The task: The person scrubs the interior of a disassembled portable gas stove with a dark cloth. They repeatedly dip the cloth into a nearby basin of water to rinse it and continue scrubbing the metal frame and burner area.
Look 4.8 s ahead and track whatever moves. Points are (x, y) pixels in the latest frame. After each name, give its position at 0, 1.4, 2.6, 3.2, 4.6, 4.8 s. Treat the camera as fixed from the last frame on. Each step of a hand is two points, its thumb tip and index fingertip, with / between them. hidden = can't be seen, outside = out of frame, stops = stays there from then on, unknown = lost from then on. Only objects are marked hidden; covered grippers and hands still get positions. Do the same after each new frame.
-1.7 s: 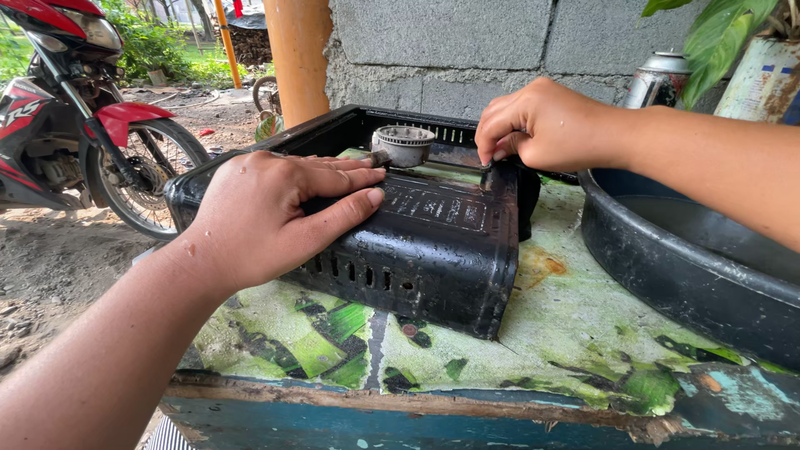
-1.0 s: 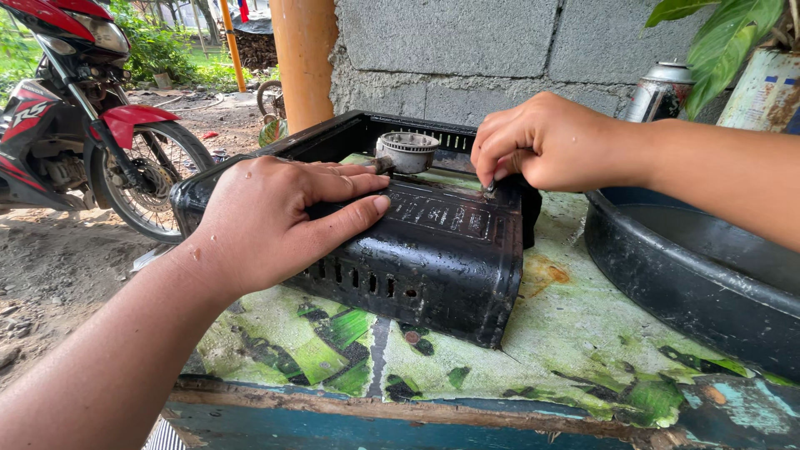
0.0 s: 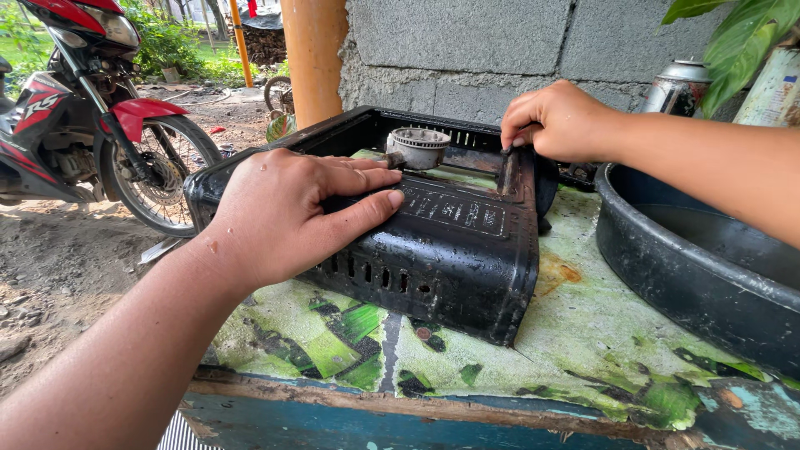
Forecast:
dark cloth: (546, 185) (541, 177) (555, 158) (550, 141) (543, 160) (543, 174)
left hand: (393, 206)/(390, 181) (392, 204)/(389, 182) (399, 178)/(376, 173) (417, 131)/(401, 126) (420, 174)/(410, 164) (416, 189)/(408, 177)
right hand: (524, 138)/(507, 147) (532, 143)/(504, 161) (543, 87)/(531, 88) (531, 95)/(527, 89) (521, 133)/(507, 142) (520, 152)/(508, 160)

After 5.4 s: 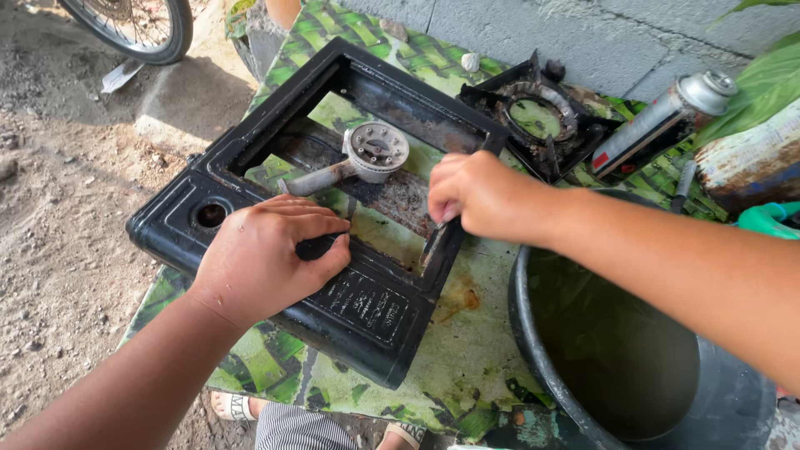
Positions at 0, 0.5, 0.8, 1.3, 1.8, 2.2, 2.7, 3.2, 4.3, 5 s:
dark cloth: (493, 203) (481, 237) (612, 188) (589, 274) (583, 280) (597, 264) (616, 243) (595, 264) (593, 233) (514, 113)
left hand: (343, 246)/(340, 224) (359, 224)/(348, 220) (588, 250)/(562, 207) (562, 294)/(582, 257) (563, 283)/(565, 272) (726, 180)/(683, 187) (609, 244)/(598, 227) (569, 261)/(570, 253) (603, 244)/(595, 229) (427, 216)/(423, 203)
right hand: (455, 210)/(444, 218) (476, 197)/(467, 178) (662, 149)/(637, 137) (597, 269)/(612, 244) (583, 286)/(588, 251) (661, 204)/(635, 213) (644, 223)/(627, 241) (603, 265)/(608, 234) (643, 194)/(631, 236) (507, 113)/(508, 92)

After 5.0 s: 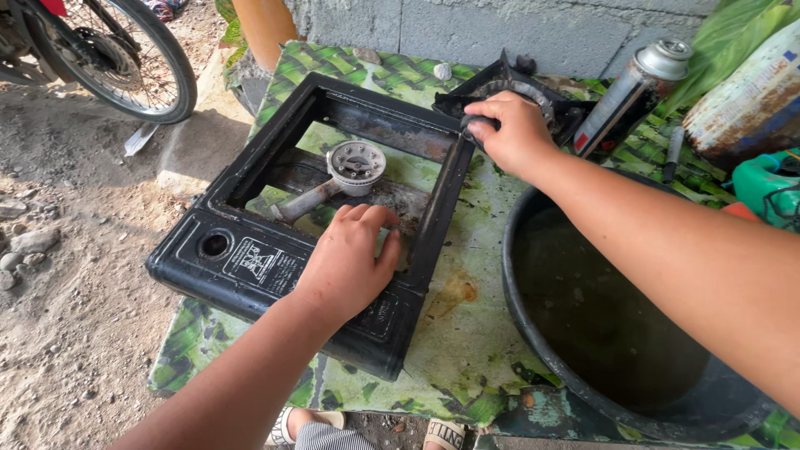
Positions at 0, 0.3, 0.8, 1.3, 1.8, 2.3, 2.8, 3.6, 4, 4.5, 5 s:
dark cloth: (476, 126) (479, 135) (485, 142) (464, 231) (462, 219) (473, 167) (455, 261) (416, 234) (438, 197) hidden hidden
left hand: (393, 237)/(390, 224) (398, 243)/(392, 235) (401, 242)/(396, 236) (399, 242)/(393, 237) (399, 246)/(394, 240) (399, 244)/(394, 237) (393, 241)/(394, 234) (392, 240)/(391, 236) (390, 243)/(388, 237) (389, 242)/(384, 243) (387, 240)/(384, 242)
right hand: (469, 127)/(467, 108) (464, 146)/(463, 129) (469, 148)/(465, 136) (442, 225)/(433, 209) (443, 214)/(434, 201) (454, 168)/(448, 153) (434, 254)/(424, 244) (417, 242)/(407, 230) (446, 192)/(428, 194) (428, 240)/(417, 243) (429, 208)/(427, 210)

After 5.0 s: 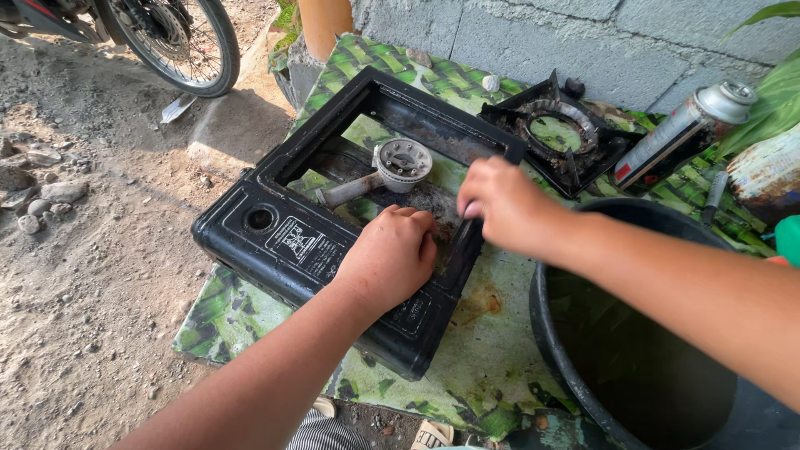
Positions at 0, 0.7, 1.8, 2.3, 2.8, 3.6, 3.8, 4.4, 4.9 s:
dark cloth: hidden hidden (500, 164) (506, 160) (493, 186) hidden hidden hidden (446, 287)
left hand: (428, 238)/(424, 239) (429, 241)/(425, 240) (428, 241)/(420, 244) (427, 240)/(423, 241) (428, 240)/(424, 243) (428, 240)/(424, 241) (427, 240)/(423, 241) (409, 236)/(422, 200) (313, 214)/(316, 190)
right hand: (469, 212)/(467, 214) (473, 241)/(462, 249) (500, 161)/(494, 165) (506, 153)/(497, 156) (498, 180)/(481, 186) (479, 209)/(469, 212) (474, 228)/(460, 234) (452, 262)/(442, 262) (463, 289)/(444, 275)

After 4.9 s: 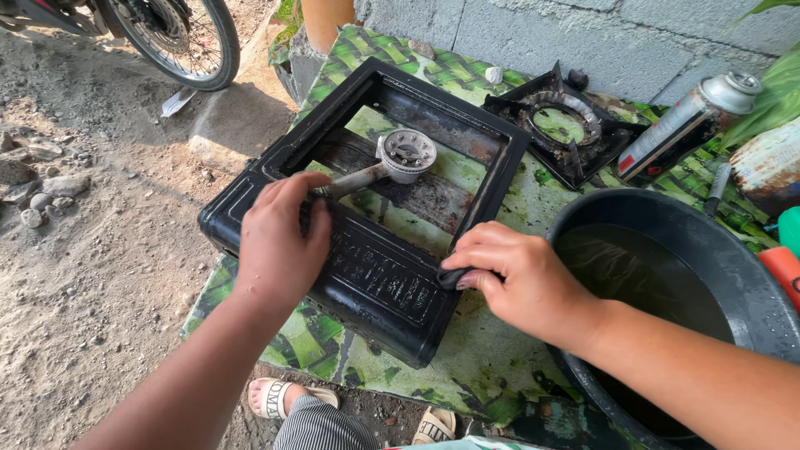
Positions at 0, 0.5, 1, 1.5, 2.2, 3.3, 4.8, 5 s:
dark cloth: (452, 276) (394, 250) (387, 238) (388, 241) (384, 232) (375, 206) (409, 223) (383, 181)
black portable gas stove: (372, 204) (372, 204) (372, 204) (372, 204) (372, 204) (389, 221) stops
left hand: (319, 202)/(322, 177) (307, 220)/(319, 204) (309, 216)/(322, 204) (310, 215)/(321, 204) (314, 208)/(328, 197) (298, 158)/(283, 158) stops
right hand: (469, 279)/(450, 264) (409, 248)/(395, 242) (402, 239)/(392, 231) (400, 242)/(393, 234) (391, 238)/(388, 224) (367, 217)/(364, 208) (390, 222)/(388, 215) (370, 162)/(366, 159)

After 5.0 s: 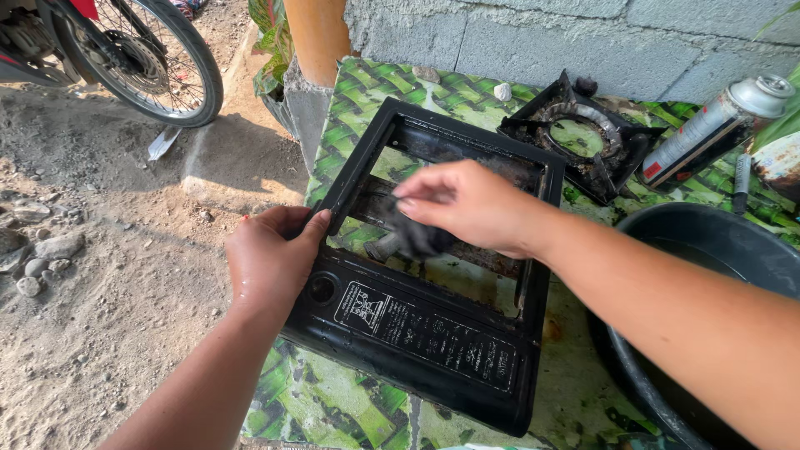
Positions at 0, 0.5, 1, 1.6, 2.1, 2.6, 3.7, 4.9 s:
dark cloth: (421, 233) (404, 259) (409, 255) (451, 273) (512, 300) (490, 294) (414, 158) (387, 207)
black portable gas stove: (421, 262) (425, 264) (421, 263) (419, 261) (421, 263) (419, 262) (452, 274) (453, 276)
left hand: (324, 217)/(307, 218) (325, 217)/(306, 217) (323, 216)/(307, 217) (323, 215)/(307, 215) (324, 217)/(308, 217) (324, 216)/(308, 217) (347, 217)/(335, 217) (348, 215)/(341, 218)
right hand: (407, 216)/(399, 210) (397, 273)/(387, 265) (401, 270)/(392, 264) (425, 280)/(415, 271) (492, 305)/(479, 297) (468, 296)/(460, 287) (427, 124)/(422, 129) (386, 211)/(383, 198)

